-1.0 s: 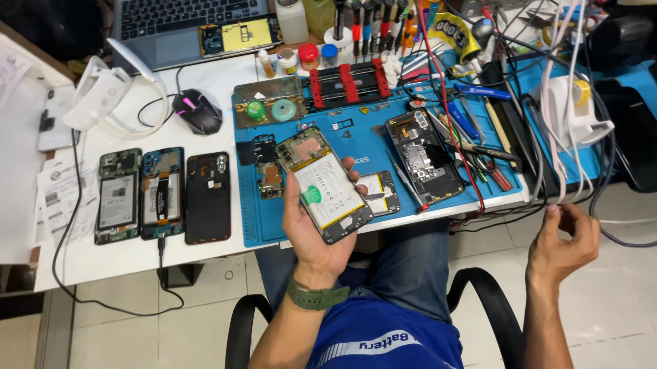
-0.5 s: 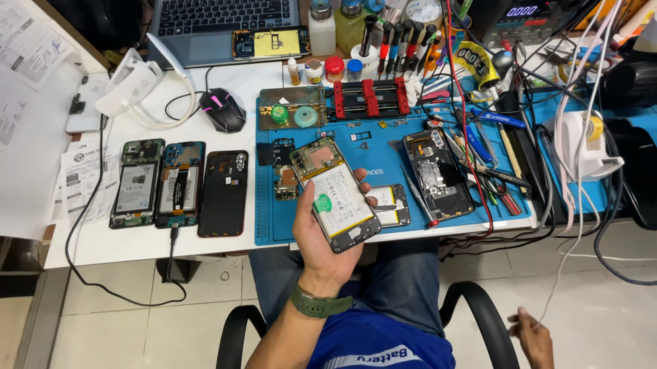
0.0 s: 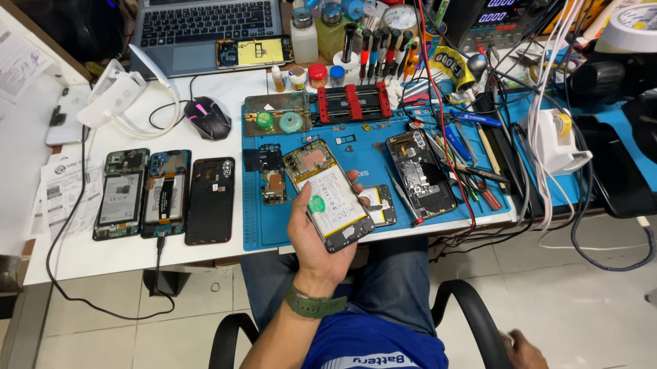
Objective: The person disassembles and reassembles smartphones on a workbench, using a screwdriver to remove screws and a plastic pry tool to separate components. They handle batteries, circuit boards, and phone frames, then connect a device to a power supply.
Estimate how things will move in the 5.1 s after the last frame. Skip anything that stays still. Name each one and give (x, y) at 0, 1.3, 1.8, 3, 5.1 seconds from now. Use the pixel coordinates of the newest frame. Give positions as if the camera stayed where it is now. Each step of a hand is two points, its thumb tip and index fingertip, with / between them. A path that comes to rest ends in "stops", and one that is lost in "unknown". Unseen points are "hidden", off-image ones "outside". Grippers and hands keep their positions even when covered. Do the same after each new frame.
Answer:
opened smartphone with white battery and green sticker: (328, 196) (304, 188) (299, 182) (320, 178) (375, 146)
white charging cable: hidden (490, 254) (498, 253) (537, 241) hidden
left hand: (308, 185)/(331, 166) (274, 185)/(302, 159) (260, 191)/(301, 146) (298, 172)/(323, 145) (373, 137)/(393, 113)

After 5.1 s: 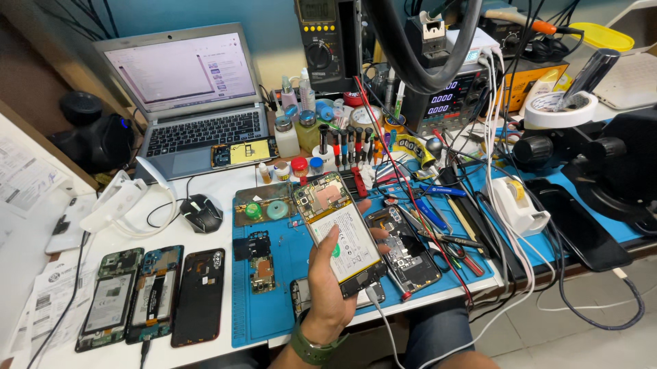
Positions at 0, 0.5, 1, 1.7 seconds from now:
opened smartphone with white battery and green sticker: (340, 235) (321, 243) (312, 239) (312, 235)
white charging cable: hidden (485, 307) (350, 302) (352, 300)
left hand: (335, 228)/(352, 204) (315, 234)/(332, 210) (307, 233)/(316, 207) (311, 230)/(324, 207)

